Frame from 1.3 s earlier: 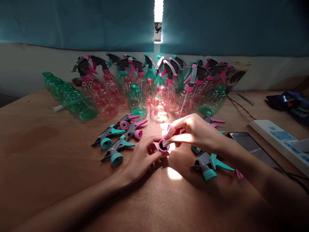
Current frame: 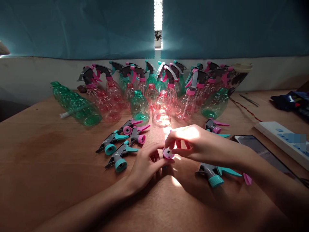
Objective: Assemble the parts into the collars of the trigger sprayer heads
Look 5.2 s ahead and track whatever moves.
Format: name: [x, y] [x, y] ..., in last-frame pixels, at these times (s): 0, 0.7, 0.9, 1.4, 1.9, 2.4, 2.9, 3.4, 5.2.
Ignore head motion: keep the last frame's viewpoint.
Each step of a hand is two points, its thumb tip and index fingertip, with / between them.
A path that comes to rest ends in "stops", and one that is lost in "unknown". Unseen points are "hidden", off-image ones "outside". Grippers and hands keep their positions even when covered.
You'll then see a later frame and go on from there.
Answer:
pink and black trigger sprayer head: [168, 151] [168, 152] [168, 152] [167, 151] [169, 152] [167, 151] [165, 151] [163, 146] [135, 136]
left hand: [172, 160]/[172, 152] [173, 161]/[173, 150] [170, 160]/[172, 150] [167, 158]/[171, 157] [168, 159]/[173, 157] [169, 158]/[172, 150] [167, 158]/[169, 150] [166, 154]/[168, 142] [190, 153]/[187, 140]
right hand: [175, 152]/[170, 153] [172, 155]/[161, 150] [171, 156]/[156, 141] [170, 154]/[155, 122] [173, 152]/[156, 137] [169, 151]/[158, 132] [172, 155]/[158, 146] [169, 149]/[161, 142] [203, 133]/[202, 116]

